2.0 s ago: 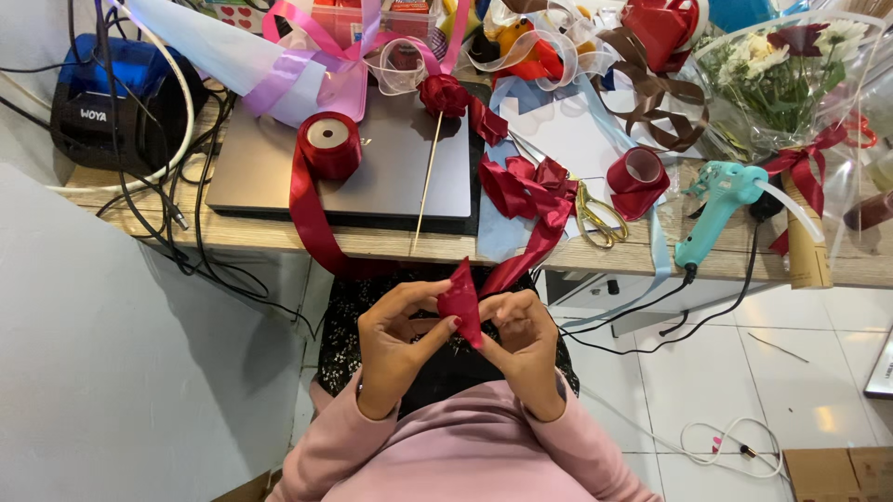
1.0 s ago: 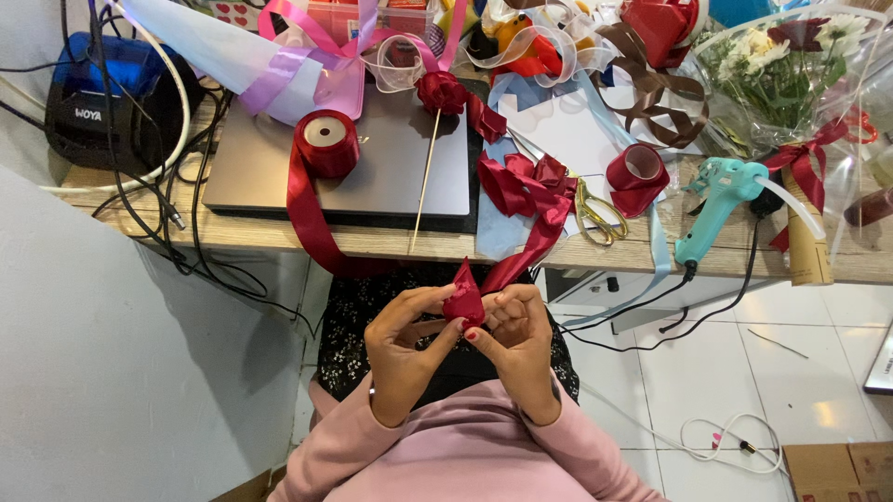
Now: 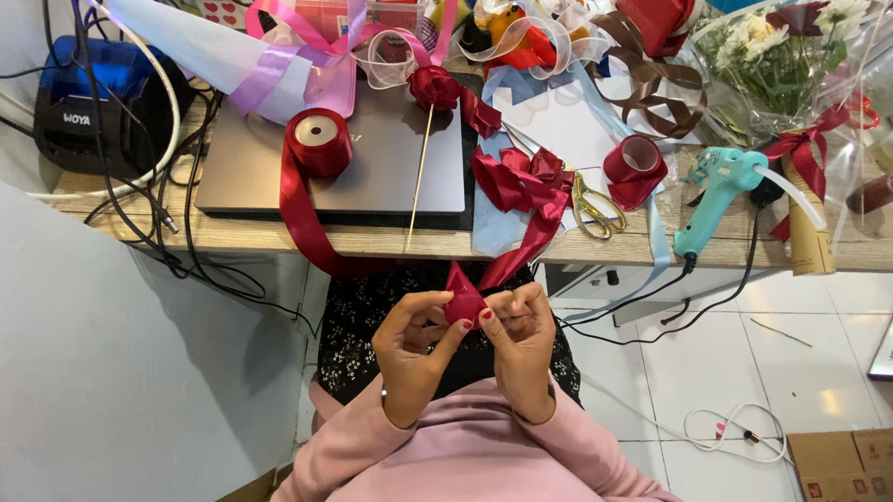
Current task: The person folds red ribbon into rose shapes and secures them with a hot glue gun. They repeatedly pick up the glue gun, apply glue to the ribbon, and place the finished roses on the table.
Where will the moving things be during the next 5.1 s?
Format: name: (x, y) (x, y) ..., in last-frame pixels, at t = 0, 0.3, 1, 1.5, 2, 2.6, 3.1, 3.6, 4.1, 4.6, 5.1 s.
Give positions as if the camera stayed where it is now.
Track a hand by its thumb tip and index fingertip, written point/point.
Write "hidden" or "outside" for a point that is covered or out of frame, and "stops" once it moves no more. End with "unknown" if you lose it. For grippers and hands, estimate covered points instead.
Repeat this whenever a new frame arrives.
folded red ribbon petal: (463, 297) (465, 298) (480, 324) (468, 350) (472, 374) (465, 378) (464, 371) (465, 373) (464, 371) (466, 368) (465, 361)
left hand: (468, 321)/(450, 298) (468, 323)/(450, 301) (462, 335)/(474, 317) (469, 330)/(469, 317) (480, 352)/(482, 315) (480, 346)/(474, 304) (476, 342)/(467, 296) (479, 344)/(470, 300) (474, 341)/(463, 300) stops
right hand: (484, 312)/(514, 315) (480, 314)/(516, 315) (485, 320)/(519, 302) (499, 320)/(492, 300) (483, 342)/(478, 326) (476, 363)/(477, 324) (480, 364)/(483, 315) (477, 357)/(478, 313) (479, 359)/(483, 312) (487, 355)/(481, 303) (479, 343)/(484, 296)

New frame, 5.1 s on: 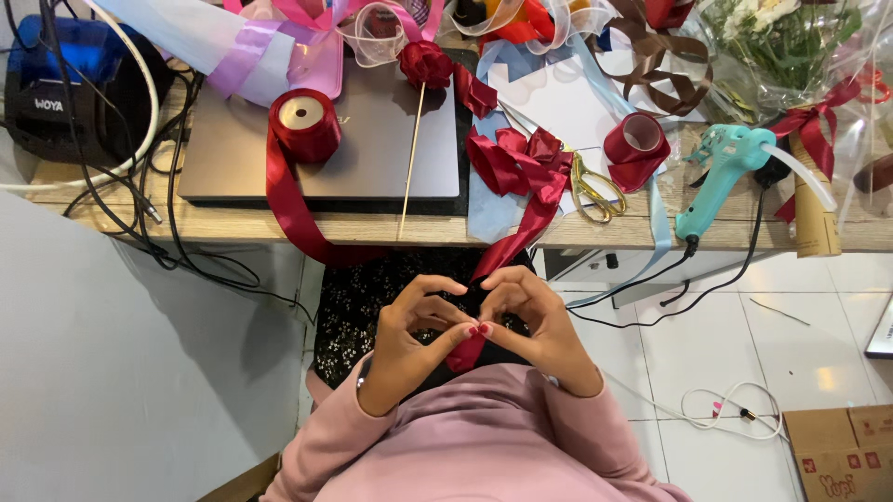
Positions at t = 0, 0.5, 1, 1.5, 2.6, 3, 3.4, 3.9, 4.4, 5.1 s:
folded red ribbon petal: (466, 350) (529, 128) (521, 111) stops
folded red ribbon petal: (544, 146) (544, 146) (544, 146) (544, 146) (539, 135) (556, 129) (550, 119) (557, 121) stops
left hand: (477, 325)/(465, 291) (454, 300)/(445, 277) (437, 292)/(445, 311) (460, 307)/(465, 313) (430, 292)/(450, 325) (436, 289)/(451, 300) (443, 290)/(439, 289) (453, 299)/(459, 311) (470, 308)/(475, 310) (459, 303)/(468, 314)
right hand: (481, 331)/(485, 283) (557, 123)/(568, 100) (595, 146)/(589, 127) (486, 201)/(484, 181) (534, 140)/(531, 135) (584, 131)/(574, 106) (555, 140)/(535, 128) (540, 123)/(538, 97) (598, 125)/(591, 96) (534, 125)/(529, 104)

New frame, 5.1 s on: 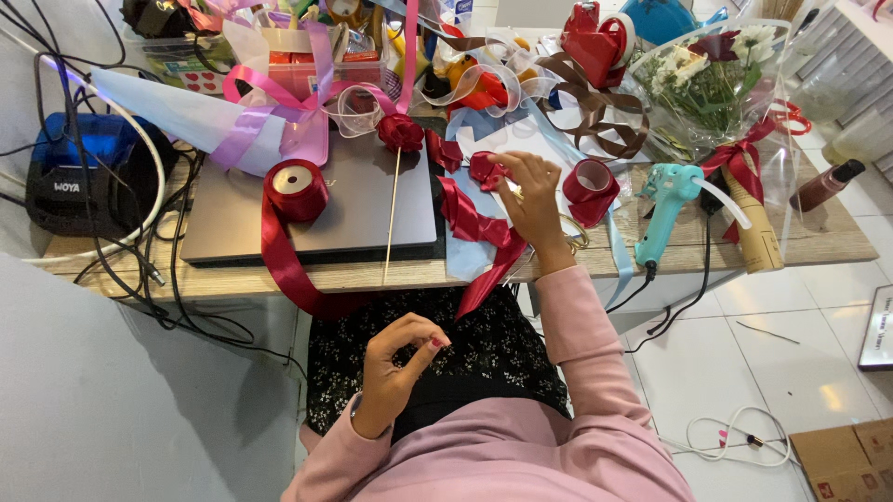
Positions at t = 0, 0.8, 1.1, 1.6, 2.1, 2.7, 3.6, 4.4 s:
short red satin ribbon piece: (462, 215) (462, 215) (462, 215) (451, 213) (472, 229) (395, 328) (410, 340) (402, 332)
left hand: (438, 337)/(448, 347) (414, 328)/(435, 352) (409, 324)/(420, 333) (430, 331)/(409, 325) (430, 334)/(415, 315) (400, 326)/(416, 325) (409, 331)/(405, 351) (398, 321)/(413, 311)
right hand: (496, 176)/(490, 160) (511, 195)/(500, 188) (505, 185)/(505, 155) (474, 227)/(456, 204) (495, 240)/(500, 233) (576, 277)/(570, 293) (665, 261)/(658, 251) (641, 210)/(685, 200)

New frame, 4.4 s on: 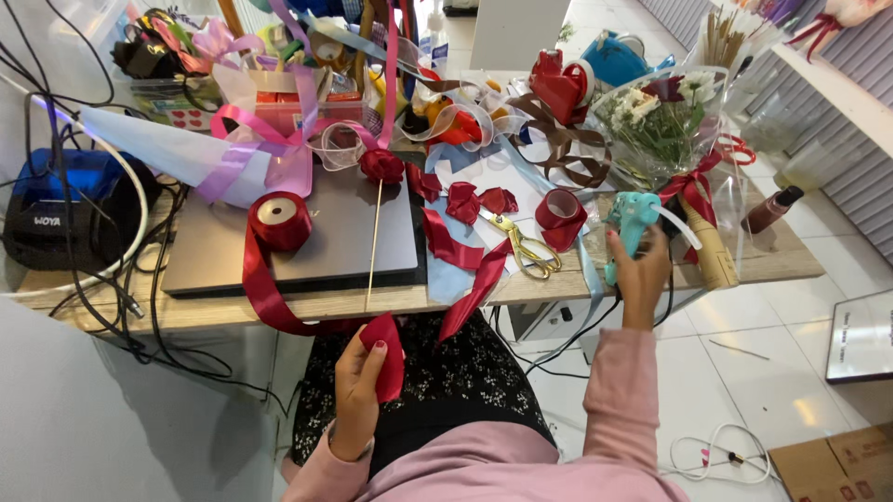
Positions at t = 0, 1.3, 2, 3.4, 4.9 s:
teal hot glue gun: (632, 226) (485, 317) (468, 376) (453, 390) (630, 227)
short red satin ribbon piece: (385, 356) (424, 375) (409, 363) (385, 346) (390, 354)
left hand: (381, 345)/(395, 336) (420, 353)/(416, 356) (400, 348)/(396, 355) (371, 332)/(370, 337) (381, 337)/(379, 335)
right hand: (608, 235)/(646, 225) (435, 347)/(444, 343) (455, 395)/(455, 378) (455, 406)/(462, 404) (618, 209)/(630, 230)

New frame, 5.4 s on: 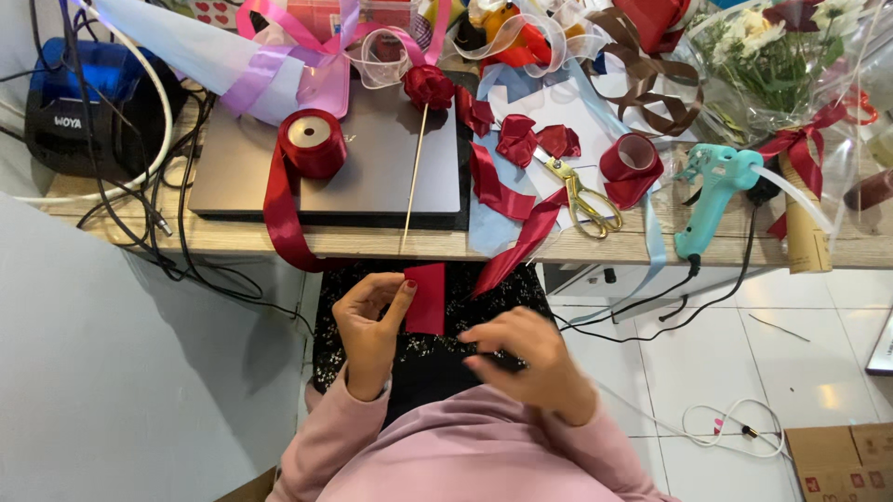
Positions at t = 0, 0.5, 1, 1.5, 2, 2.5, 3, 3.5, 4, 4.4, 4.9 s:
short red satin ribbon piece: (424, 298) (439, 299) (450, 303) (452, 298) (463, 310) (473, 321) (474, 347) (469, 348) (471, 353) (466, 351) (471, 345)
left hand: (414, 280)/(411, 281) (423, 289)/(420, 288) (431, 291)/(434, 288) (459, 309)/(439, 274) (468, 317)/(447, 278) (474, 332)/(471, 290) (472, 334)/(479, 321) (473, 326)/(475, 313) (473, 327)/(474, 306) (473, 335)/(471, 305) (473, 330)/(475, 315)
right hand: (465, 357)/(463, 341) (441, 326)/(448, 326) (464, 316)/(478, 326) (465, 312)/(484, 313) (472, 312)/(499, 295) (482, 315)/(489, 287) (483, 327)/(480, 326) (483, 318)/(471, 315) (477, 325)/(482, 298) (477, 330)/(487, 300) (497, 317)/(504, 281)

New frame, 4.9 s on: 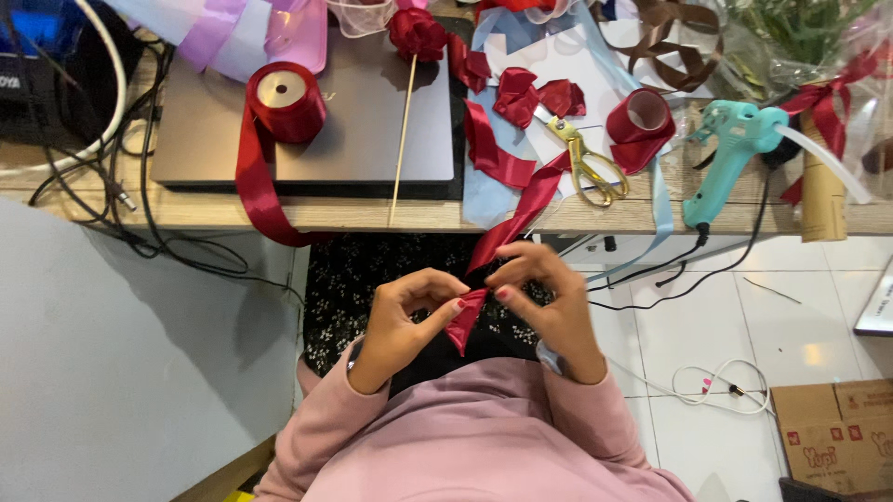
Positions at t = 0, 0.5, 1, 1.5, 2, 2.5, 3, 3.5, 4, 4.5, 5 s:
teal hot glue gun: (731, 149) (731, 143) (720, 248) (526, 328) (530, 321) (522, 336) (684, 260) (730, 155) (737, 153) stops
short red satin ribbon piece: (465, 319) (454, 304) (443, 290) (435, 287) (433, 289) (432, 288) (434, 288) (434, 283) (444, 286) (454, 291) (460, 285)
left hand: (466, 304)/(468, 288) (454, 288)/(455, 274) (435, 279)/(429, 267) (427, 273)/(421, 266) (424, 274)/(418, 269) (422, 273)/(416, 269) (421, 276)/(414, 273) (412, 266)/(418, 264) (422, 274)/(428, 268) (432, 286)/(439, 278) (454, 296)/(447, 272)
right hand: (492, 290)/(500, 251) (708, 166)/(764, 156) (705, 276)/(688, 247) (523, 336)/(524, 304) (530, 337)/(532, 314) (524, 348)/(525, 328) (685, 289)/(649, 265) (719, 141)/(697, 165) (581, 289)/(595, 268) (465, 313)/(469, 324) (466, 303)/(476, 305)

